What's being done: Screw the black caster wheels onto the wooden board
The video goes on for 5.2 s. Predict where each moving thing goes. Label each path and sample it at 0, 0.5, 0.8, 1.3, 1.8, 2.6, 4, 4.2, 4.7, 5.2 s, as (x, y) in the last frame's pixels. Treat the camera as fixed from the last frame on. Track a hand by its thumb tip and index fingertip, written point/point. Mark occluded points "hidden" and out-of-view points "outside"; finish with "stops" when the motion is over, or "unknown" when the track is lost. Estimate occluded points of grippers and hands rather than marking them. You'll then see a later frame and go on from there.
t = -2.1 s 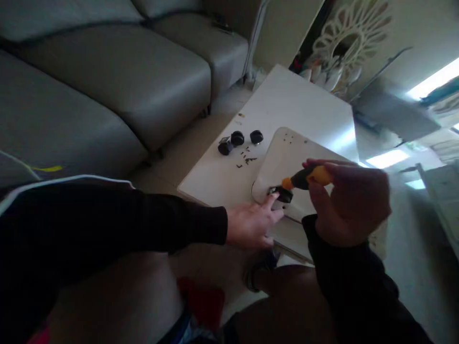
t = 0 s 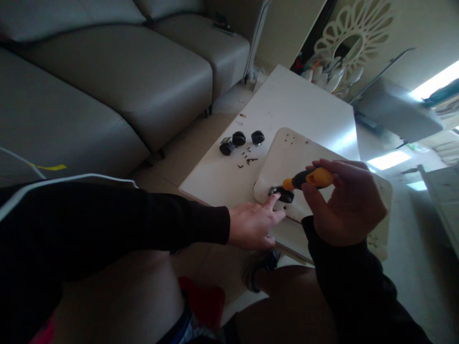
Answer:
orange and black screwdriver: (302, 180) (304, 179) (328, 180) (342, 190) (345, 196) (332, 192) (326, 195) (326, 195) stops
left hand: (274, 242)/(279, 221) (274, 241)/(280, 220) (272, 217)/(275, 209) (236, 174)/(241, 166) (235, 174)/(237, 173) (239, 184)/(241, 184) (248, 195)/(252, 194) (252, 198)/(258, 193) (254, 200)/(268, 194) (256, 196)/(268, 191)
right hand: (301, 183)/(318, 164) (299, 180)/(316, 163) (335, 180)/(359, 166) (344, 191)/(385, 173) (351, 197)/(381, 187) (334, 196)/(373, 176) (340, 197)/(367, 176) (336, 201)/(361, 180) (326, 199)/(369, 179) (323, 197)/(362, 184)

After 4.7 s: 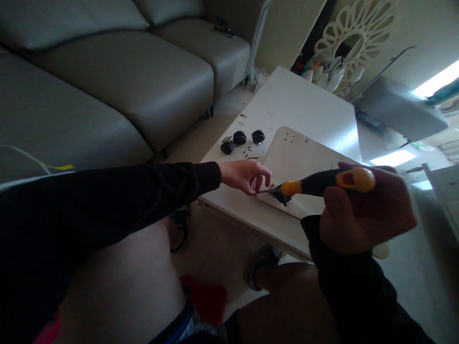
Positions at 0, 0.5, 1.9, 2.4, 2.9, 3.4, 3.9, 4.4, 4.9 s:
small black screw: (255, 193) (257, 191) (265, 190) (270, 191) (271, 186) (265, 194) (266, 195) (268, 192) (273, 193)
left hand: (254, 196)/(267, 191) (256, 193)/(267, 187) (248, 191)/(261, 187) (248, 191)/(261, 189) (249, 190)/(261, 189) (253, 193)/(276, 184) (264, 192)/(281, 184) (266, 190)/(276, 188) (266, 190)/(272, 191)
right hand: (318, 189)/(356, 168) (315, 187)/(351, 173) (309, 179)/(359, 159) (299, 181)/(337, 166) (297, 180)/(341, 163) (304, 179)/(344, 164) (307, 180)/(348, 163) (301, 183)/(350, 163) (293, 185)/(334, 167)

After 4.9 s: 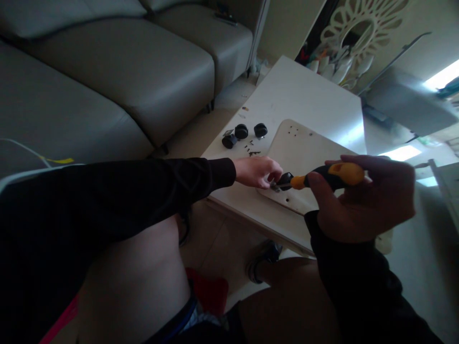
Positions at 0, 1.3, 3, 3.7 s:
orange and black screwdriver: (316, 178) (315, 181) (307, 176) (306, 180)
left hand: (268, 184)/(274, 186) (267, 185)/(273, 186) (286, 189)/(282, 188) (286, 188)/(285, 190)
right hand: (298, 178)/(344, 159) (303, 173)/(338, 164) (298, 181)/(326, 159) (303, 176)/(316, 156)

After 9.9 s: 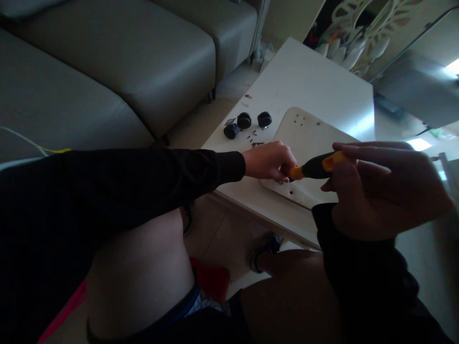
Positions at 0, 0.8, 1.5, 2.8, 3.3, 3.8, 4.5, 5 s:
orange and black screwdriver: (313, 168) (317, 169) (318, 168) (347, 191) outside outside outside outside
left hand: (286, 181)/(287, 181) (283, 179)/(287, 183) (284, 179)/(289, 183) (298, 187)/(294, 184) (269, 105)/(269, 103) (228, 129)/(226, 120) (236, 139)/(231, 124) (238, 143)/(232, 133)
right hand: (327, 164)/(349, 145) (323, 168)/(339, 150) (324, 165)/(339, 148) (333, 197)/(359, 179) outside outside outside outside

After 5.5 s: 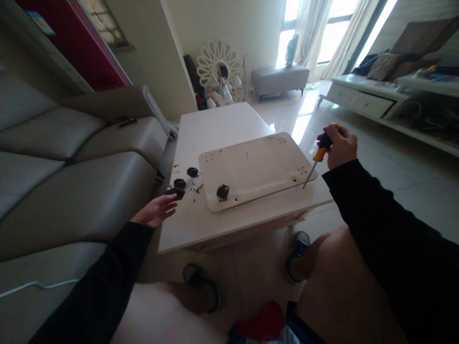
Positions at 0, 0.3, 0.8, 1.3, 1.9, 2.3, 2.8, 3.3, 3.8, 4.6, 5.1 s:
orange and black screwdriver: (323, 149) (321, 165) (317, 172) (317, 179) (321, 183) (315, 189) (304, 199) (279, 214) (273, 217) (278, 188) (257, 208)
wooden board: (255, 170) (255, 170) (254, 170) (255, 167) (258, 159) (252, 160) (250, 162) (242, 162) (240, 161) (245, 158) (245, 158)
black caster wheel: (222, 192) (222, 192) (223, 192) (221, 188) (219, 173) (212, 168) (206, 162) (203, 152) (203, 149) (212, 147) (212, 147)
black caster wheel: (174, 193) (195, 197) (203, 192) (202, 187) (199, 168) (195, 165) (214, 171) (227, 181) (234, 187) (230, 186) (237, 183)
left hand: (176, 198)/(174, 198) (196, 203)/(194, 201) (205, 194)/(204, 195) (204, 190)/(201, 190) (203, 170)/(200, 170) (200, 168)/(195, 168) (219, 179)/(214, 170) (229, 190)/(227, 178) (237, 197)/(236, 186) (235, 192)/(231, 180) (239, 191)/(240, 175)
right hand: (325, 125)/(326, 130) (316, 145)/(319, 148) (307, 155)/(307, 157) (307, 162)/(306, 165) (308, 166)/(308, 168) (300, 173)/(301, 175) (287, 184)/(290, 184) (261, 201)/(265, 200) (252, 205)/(255, 203) (264, 172)/(270, 173) (243, 215)/(246, 210)

